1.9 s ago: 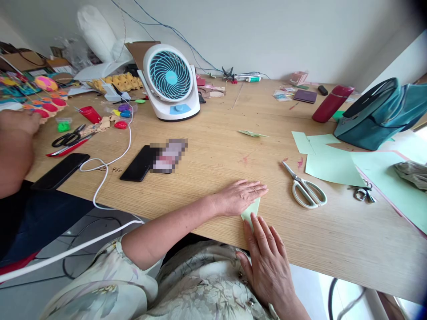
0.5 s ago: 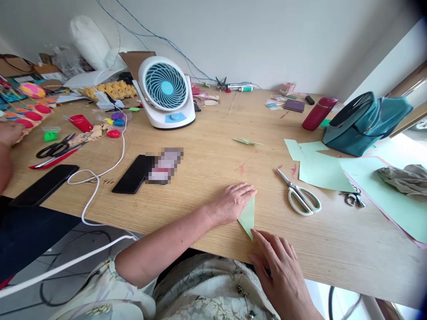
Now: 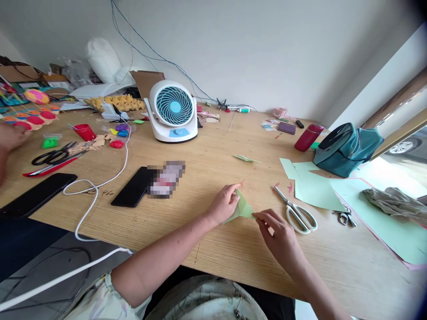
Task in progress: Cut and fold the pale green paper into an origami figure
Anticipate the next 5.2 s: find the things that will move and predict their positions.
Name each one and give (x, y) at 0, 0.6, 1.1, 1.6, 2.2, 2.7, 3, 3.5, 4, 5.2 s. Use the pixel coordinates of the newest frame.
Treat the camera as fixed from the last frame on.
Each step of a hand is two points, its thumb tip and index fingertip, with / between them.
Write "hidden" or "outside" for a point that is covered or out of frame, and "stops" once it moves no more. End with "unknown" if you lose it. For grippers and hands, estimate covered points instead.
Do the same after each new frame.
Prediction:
folded pale green origami paper: (242, 208) (235, 191) (242, 199) (242, 199) (240, 200) (240, 199) (242, 198) (242, 198) stops
left hand: (238, 197)/(242, 186) (234, 183)/(232, 181) (246, 196)/(246, 194) (244, 194)/(243, 193) (247, 197)/(244, 189) (246, 196)/(240, 193) (245, 194)/(239, 196) (241, 190)/(237, 199) (238, 188)/(233, 192) (230, 179)/(223, 189)
right hand: (261, 220)/(251, 217) (261, 191)/(259, 180) (243, 200)/(240, 202) (246, 198)/(251, 216) (246, 200)/(241, 205) (245, 200)/(239, 201) (246, 199)/(240, 200) (250, 196)/(242, 205) (248, 195)/(250, 210) (250, 194)/(251, 204)

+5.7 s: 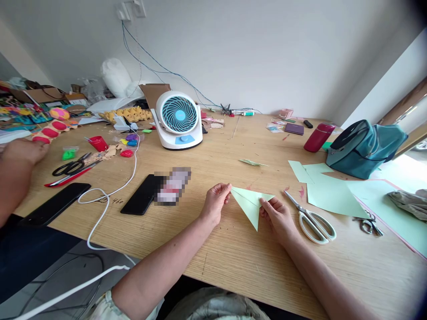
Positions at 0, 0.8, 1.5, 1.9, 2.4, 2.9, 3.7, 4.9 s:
folded pale green origami paper: (251, 204) (250, 203) (250, 205) (250, 211) (250, 215) (249, 217) (237, 204) (235, 194)
left hand: (235, 185)/(229, 193) (235, 185)/(229, 193) (239, 188)/(233, 193) (248, 196)/(241, 199) (251, 200)/(243, 202) (254, 203)/(247, 203) (242, 189)/(237, 193) (249, 198)/(244, 196)
right hand: (261, 199)/(262, 207) (267, 195)/(265, 204) (271, 194)/(267, 208) (261, 200)/(259, 203) (257, 204)/(257, 206) (257, 204)/(258, 208) (259, 201)/(261, 208) (258, 201)/(260, 210)

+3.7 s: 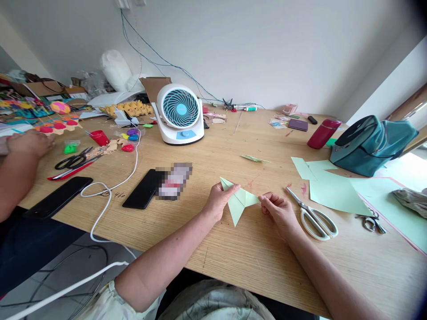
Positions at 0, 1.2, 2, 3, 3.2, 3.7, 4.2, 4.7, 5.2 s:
folded pale green origami paper: (238, 199) (237, 190) (239, 182) (250, 190) (249, 192) (249, 192) (247, 193) (244, 196) (243, 197)
left hand: (243, 185)/(239, 188) (250, 194)/(245, 192) (248, 193)/(242, 192) (249, 196)/(244, 189) (244, 189)/(242, 183) (243, 189)/(244, 180) (242, 189)/(242, 176) (241, 187)/(241, 181) (245, 193)/(238, 198)
right hand: (260, 197)/(262, 204) (260, 196)/(262, 206) (262, 194)/(261, 203) (257, 199)/(257, 206) (258, 198)/(258, 206) (257, 199)/(255, 205) (255, 201)/(250, 203) (253, 202)/(249, 204) (252, 202)/(249, 205)

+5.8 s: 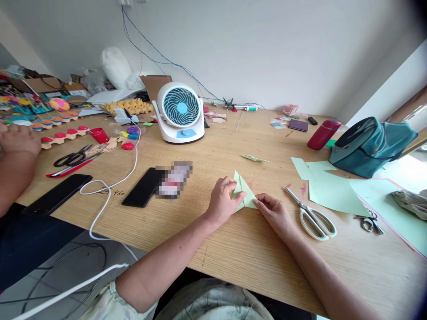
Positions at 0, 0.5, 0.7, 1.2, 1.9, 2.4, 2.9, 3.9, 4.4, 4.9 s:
folded pale green origami paper: (243, 193) (245, 190) (245, 191) (246, 195) (246, 216) (249, 217) (247, 223) (253, 223) stops
left hand: (244, 192)/(239, 194) (251, 197)/(247, 200) (252, 201)/(250, 202) (252, 205)/(252, 204) (245, 206)/(251, 198) (247, 212)/(245, 212) unknown
right hand: (253, 200)/(252, 204) (254, 199)/(255, 205) (255, 198)/(255, 205) (256, 198)/(257, 205) (254, 206)/(251, 203) (260, 202)/(256, 202) (244, 219)/(235, 211) (258, 211)/(256, 212) (259, 213)/(256, 211) (260, 210)/(258, 209)

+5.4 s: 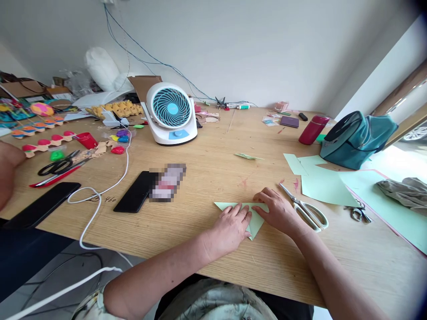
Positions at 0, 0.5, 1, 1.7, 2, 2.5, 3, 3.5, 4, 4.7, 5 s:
folded pale green origami paper: (251, 218) (249, 217) (244, 221) (242, 226) (241, 224) (238, 218) (242, 218) (242, 215) stops
left hand: (251, 235)/(253, 215) (249, 224)/(252, 208) (244, 213)/(244, 206) (241, 208)/(240, 213) (241, 206)/(237, 208) (238, 200)/(238, 203) (242, 213)/(242, 206) (248, 222)/(244, 199) (252, 228)/(244, 200) unknown
right hand: (255, 206)/(255, 204) (255, 209)/(260, 208) (253, 208)/(256, 209) (252, 211)/(256, 216) (252, 210)/(253, 211) (247, 213)/(239, 209) (246, 213)/(240, 206) (246, 212)/(241, 202) (244, 217)/(240, 199) (243, 220)/(242, 196) unknown

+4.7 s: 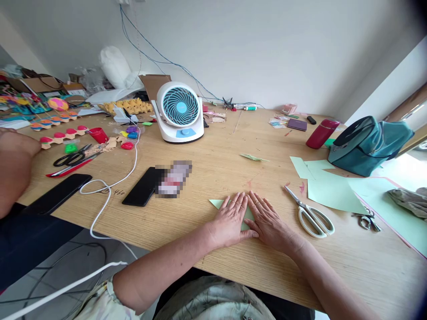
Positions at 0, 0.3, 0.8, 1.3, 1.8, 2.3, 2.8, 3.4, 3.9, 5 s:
folded pale green origami paper: (247, 213) (246, 214) (247, 213) (247, 212) (247, 210) (249, 210) (250, 210) (250, 212) (247, 218) (255, 224)

